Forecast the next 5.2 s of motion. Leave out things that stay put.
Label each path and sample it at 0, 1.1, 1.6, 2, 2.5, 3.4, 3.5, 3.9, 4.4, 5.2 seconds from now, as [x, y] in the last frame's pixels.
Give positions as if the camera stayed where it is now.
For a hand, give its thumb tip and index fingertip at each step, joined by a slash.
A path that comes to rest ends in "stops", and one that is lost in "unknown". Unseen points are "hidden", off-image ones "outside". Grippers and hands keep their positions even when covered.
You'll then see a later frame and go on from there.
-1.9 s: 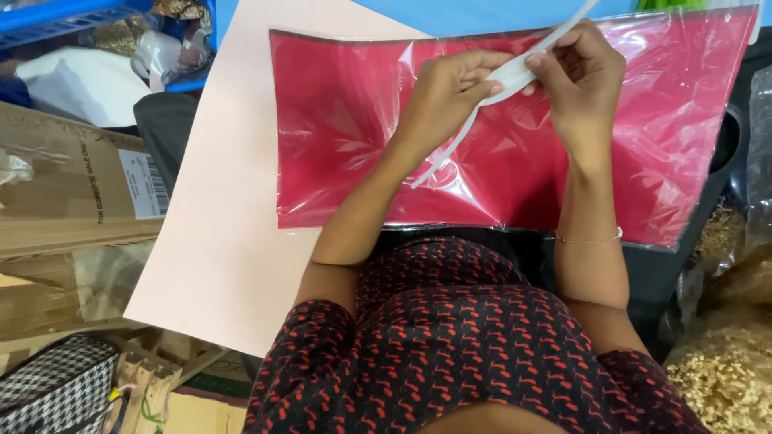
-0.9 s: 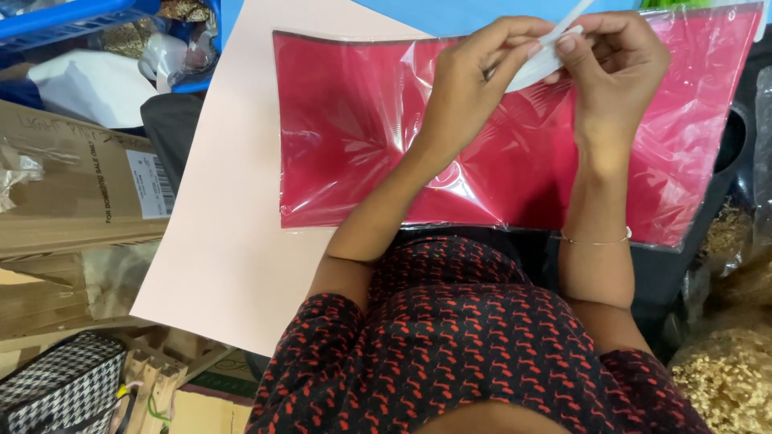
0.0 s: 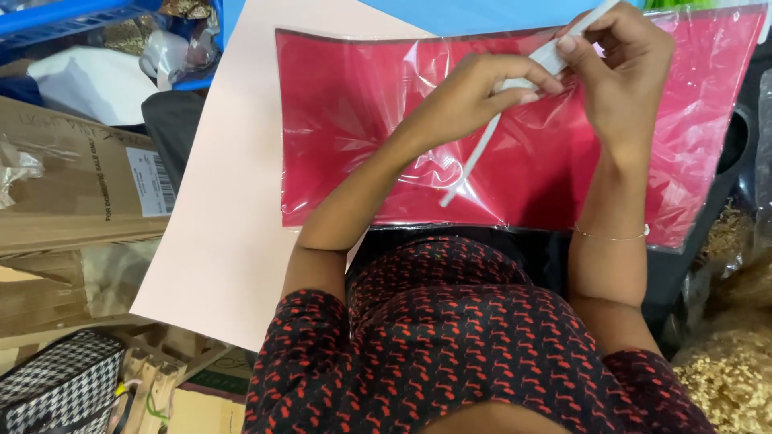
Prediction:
white pipe cleaner petal: [533, 70] [524, 79] [525, 88] [529, 75] [529, 74] [524, 99] [519, 99] [505, 39] [509, 96] [514, 121]
left hand: [537, 94]/[557, 89] [527, 104]/[534, 93] [527, 116]/[549, 95] [530, 100]/[532, 96] [530, 99]/[548, 90] [543, 123]/[549, 115] [541, 126]/[545, 116] [520, 51]/[526, 21] [505, 122]/[534, 94] [506, 141]/[544, 130]
right hand: [559, 29]/[567, 36] [548, 59]/[552, 46] [545, 62]/[554, 48] [541, 65]/[578, 42] [550, 55]/[572, 56] [546, 57]/[554, 62] [546, 56]/[552, 64] [517, 90]/[521, 72] [553, 76]/[555, 77] [541, 103]/[561, 80]

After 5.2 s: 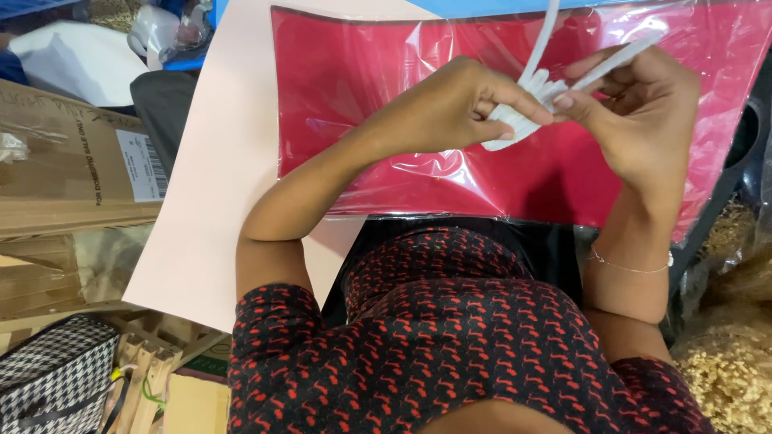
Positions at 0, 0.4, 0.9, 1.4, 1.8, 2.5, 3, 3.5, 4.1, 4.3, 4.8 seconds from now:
white pipe cleaner petal: [521, 113] [517, 126] [515, 126] [529, 106] [583, 60] [591, 88] [599, 80] [607, 65] [581, 71] [584, 65] [596, 60]
left hand: [512, 134]/[552, 124] [526, 146]/[547, 135] [526, 153]/[540, 144] [524, 120]/[535, 80] [532, 84]/[547, 36] [536, 108]/[544, 76] [532, 84]/[539, 64] [559, 54]/outside [599, 92]/[599, 58] [610, 86]/[616, 58] [620, 53]/[629, 39]
right hand: [550, 94]/[572, 71] [538, 103]/[549, 91] [531, 110]/[556, 84] [558, 82]/[570, 74] [633, 56]/[640, 53] [650, 83]/[655, 81] [652, 87]/[658, 81] [657, 76]/[667, 77] [611, 59]/[632, 60] [611, 59]/[632, 57] [622, 49]/[643, 53]

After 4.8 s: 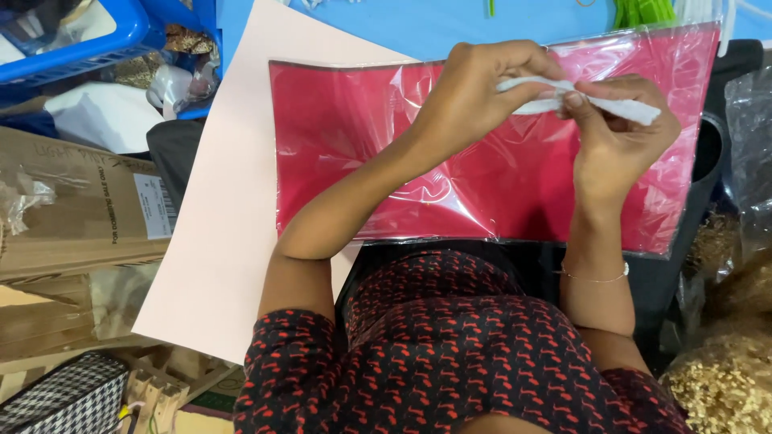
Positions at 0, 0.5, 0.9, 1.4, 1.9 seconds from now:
left hand: [558, 89]/[564, 77] [576, 110]/[569, 93] [578, 112]/[563, 102] [583, 99]/[576, 89] [581, 117]/[579, 89]
right hand: [567, 84]/[584, 86] [572, 84]/[593, 85] [570, 94]/[586, 92] [580, 84]/[598, 89] [584, 83]/[604, 84]

